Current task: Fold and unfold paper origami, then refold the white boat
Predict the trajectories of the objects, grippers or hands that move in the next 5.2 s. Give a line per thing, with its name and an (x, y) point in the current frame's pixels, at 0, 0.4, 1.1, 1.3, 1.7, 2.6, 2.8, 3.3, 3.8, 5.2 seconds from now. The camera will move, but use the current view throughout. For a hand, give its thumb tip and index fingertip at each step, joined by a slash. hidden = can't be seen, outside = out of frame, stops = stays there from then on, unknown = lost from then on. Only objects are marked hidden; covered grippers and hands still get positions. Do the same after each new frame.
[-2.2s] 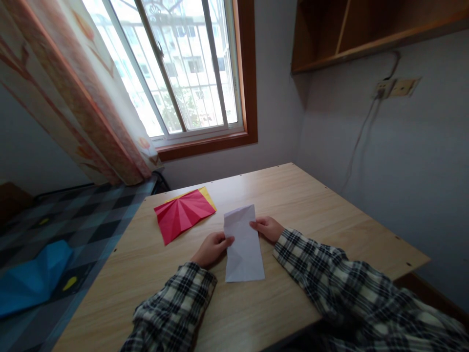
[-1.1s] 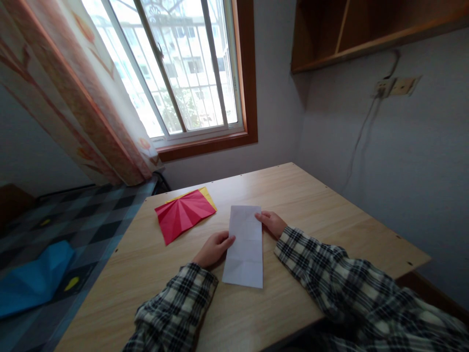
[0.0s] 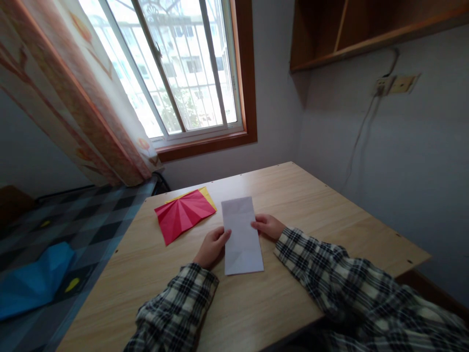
white origami paper: (242, 236) (243, 234) (244, 235) (244, 238) (245, 243) (247, 244) (247, 244) (240, 232) (246, 231) (240, 234)
left hand: (233, 231)/(238, 232) (235, 231)/(239, 229) (232, 230)/(237, 226) (232, 231)/(237, 227) (231, 232)/(235, 232) (228, 228)/(234, 232) (235, 232)/(235, 236) (228, 226)/(228, 229) (234, 233)/(232, 238) (234, 229)/(234, 246)
right hand: (251, 224)/(247, 228) (251, 224)/(244, 227) (252, 223)/(245, 223) (253, 223)/(247, 223) (256, 226)/(249, 227) (259, 226)/(251, 229) (257, 227)/(250, 229) (250, 226)/(248, 232) (253, 216)/(257, 226) (250, 228)/(247, 235)

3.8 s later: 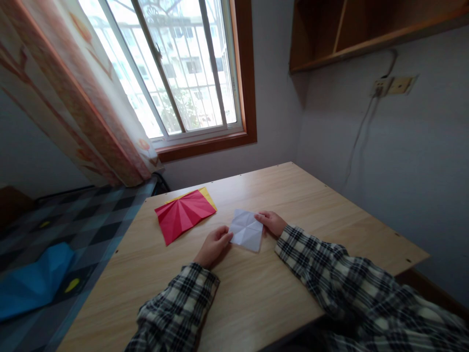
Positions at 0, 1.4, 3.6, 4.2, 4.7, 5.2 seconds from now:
white origami paper: (246, 231) (241, 234) (238, 227) (237, 221) (238, 218) (239, 215)
right hand: (254, 216)/(257, 226) (250, 228)/(247, 234) (250, 224)/(253, 234) (251, 221)/(257, 233) (252, 219)/(257, 231) (252, 217)/(256, 228)

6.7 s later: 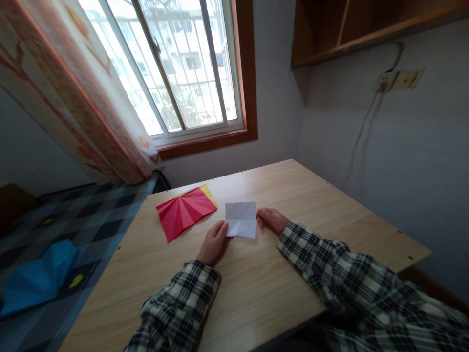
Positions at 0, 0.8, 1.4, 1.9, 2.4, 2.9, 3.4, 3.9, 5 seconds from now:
white origami paper: (241, 220) (243, 222) (244, 217) (246, 221) (243, 219) (243, 219) (234, 212) (229, 210) (227, 212)
left hand: (229, 223)/(231, 231) (231, 224)/(234, 232) (240, 235)/(231, 213) (238, 233)/(238, 217) (229, 222)/(231, 224) (233, 227)/(235, 228) (225, 219)/(227, 218) (220, 218)/(221, 217) (217, 219)/(217, 216)
right hand: (257, 210)/(255, 221) (253, 221)/(253, 225) (254, 215)/(253, 221) (252, 220)/(253, 224) (253, 217)/(255, 223) (253, 217)/(255, 223) (255, 214)/(257, 220) (255, 213)/(258, 220) (256, 215)/(253, 207)

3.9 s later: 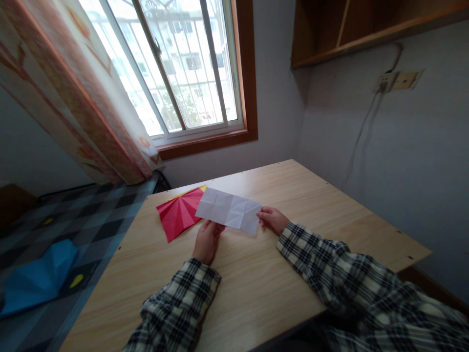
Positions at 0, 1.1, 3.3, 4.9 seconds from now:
white origami paper: (229, 210) (227, 212) (238, 204) (241, 211)
right hand: (255, 214)/(258, 220) (256, 215)/(254, 208) (257, 214)/(255, 211) (270, 203)/(264, 193)

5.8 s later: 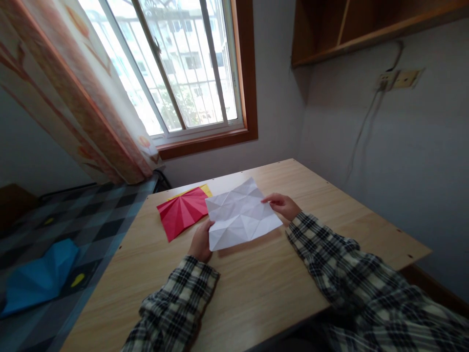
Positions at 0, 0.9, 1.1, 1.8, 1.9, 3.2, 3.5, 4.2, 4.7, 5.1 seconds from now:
left hand: (218, 221)/(222, 219) (215, 218)/(220, 216) (224, 223)/(222, 217) (225, 220)/(223, 215) (226, 221)/(223, 215) (239, 235)/(232, 224) (236, 231)/(229, 220) (236, 228)/(239, 226) (236, 226)/(240, 230) (238, 230)/(240, 229)
right hand: (268, 205)/(262, 202) (267, 202)/(266, 204) (267, 202)/(266, 203) (262, 209)/(264, 209) (261, 209)/(264, 210) (253, 217)/(252, 203) (251, 219)/(251, 215) (253, 215)/(254, 213) (250, 214)/(252, 210) (247, 219)/(247, 214)

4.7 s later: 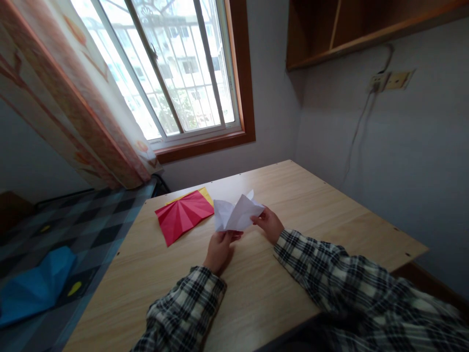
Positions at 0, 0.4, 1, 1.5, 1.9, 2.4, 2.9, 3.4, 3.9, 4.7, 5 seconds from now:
white origami paper: (237, 213) (237, 214) (237, 220) (239, 221) (240, 221) (242, 221) (241, 221) (244, 225) (243, 228) stops
left hand: (235, 229)/(240, 233) (237, 233)/(240, 232) (242, 242)/(244, 238) (241, 239)/(243, 241) (246, 239)/(250, 239) (253, 245)/(254, 236) (244, 233)/(249, 239) (245, 235)/(249, 237) (244, 236)/(248, 233) (244, 237)/(247, 235) (244, 240)/(249, 239)
right hand: (250, 217)/(251, 213) (247, 222)/(247, 217) (245, 228)/(244, 225) (245, 231)/(243, 227) (245, 231)/(245, 226) (246, 230)/(245, 225) (246, 231)/(243, 226) (250, 221)/(249, 220) (252, 219)/(250, 212) (251, 223)/(247, 218) (251, 228)/(245, 222)

